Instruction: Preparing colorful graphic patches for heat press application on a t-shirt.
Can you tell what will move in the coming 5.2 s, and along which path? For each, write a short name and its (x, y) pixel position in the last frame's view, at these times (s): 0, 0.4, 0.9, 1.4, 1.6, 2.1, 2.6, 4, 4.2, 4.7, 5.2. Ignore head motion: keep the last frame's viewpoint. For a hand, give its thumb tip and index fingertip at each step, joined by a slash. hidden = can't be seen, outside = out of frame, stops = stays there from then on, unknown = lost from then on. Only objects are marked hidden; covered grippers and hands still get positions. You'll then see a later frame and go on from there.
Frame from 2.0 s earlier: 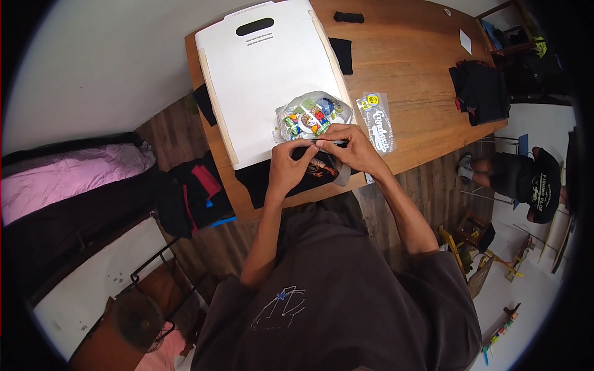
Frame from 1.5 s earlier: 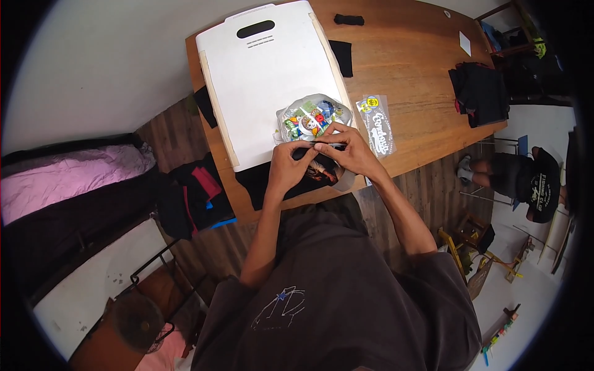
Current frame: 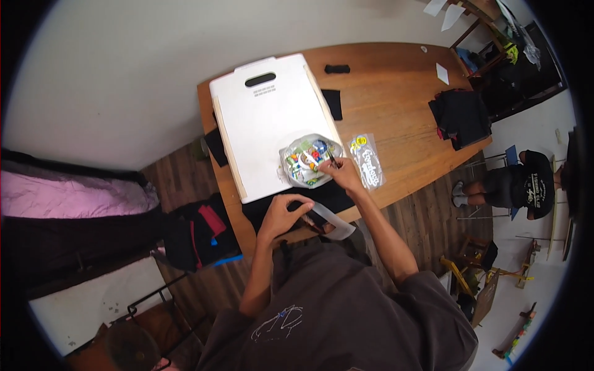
clear transfer film with dark and orange graphic: (318, 221) (320, 202) (323, 201) (306, 179) (300, 167) (262, 158) (265, 154) (287, 160) (291, 150) (286, 160) (287, 158)
small black thread snips: (333, 161) (320, 176) (329, 175) (331, 164) (326, 160) (325, 153) (331, 153) (333, 160) (334, 161) (322, 164) (323, 164)
left hand: (308, 204)/(307, 203) (304, 193)/(300, 190) (306, 185)/(300, 179) (294, 161)/(285, 151) (269, 162)/(253, 158) (293, 170)/(300, 152) (288, 158)/(286, 147) (310, 165)/(308, 159) stops
right hand: (317, 165)/(321, 168) (308, 183)/(308, 186) (317, 185)/(314, 181) (315, 173)/(313, 171) (311, 166)/(310, 163) (307, 153)/(303, 146) (310, 154)/(308, 151) (313, 165)/(313, 163) (314, 165)/(313, 162) (321, 169)/(314, 158) (322, 169)/(314, 160)

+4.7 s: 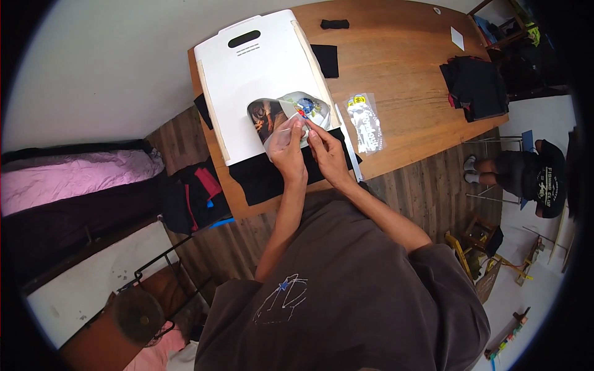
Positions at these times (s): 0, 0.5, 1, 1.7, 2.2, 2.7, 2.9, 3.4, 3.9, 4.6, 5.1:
clear transfer film with dark and orange graphic: (270, 121) (271, 118) (266, 123) (255, 131) (260, 129) stops
small black thread snips: (310, 124) (310, 125) (309, 131) (316, 134) (325, 125) (307, 129) stops
left hand: (294, 121)/(291, 114) (294, 121)/(291, 115) (291, 124)/(288, 118) (276, 130)/(272, 126) (281, 127)/(276, 124) (287, 123)/(282, 118) stops
right hand: (308, 130)/(302, 118) (309, 130)/(302, 120) (305, 132)/(299, 123) (317, 123)/(298, 125) (308, 128)/(302, 132) (304, 133)/(297, 124) stops

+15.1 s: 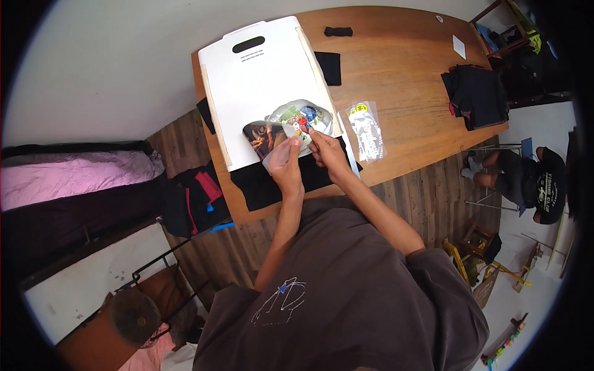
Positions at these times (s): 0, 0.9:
clear transfer film with dark and orange graphic: (268, 138) (253, 136)
left hand: (293, 139)/(288, 134) (277, 136)/(271, 131)

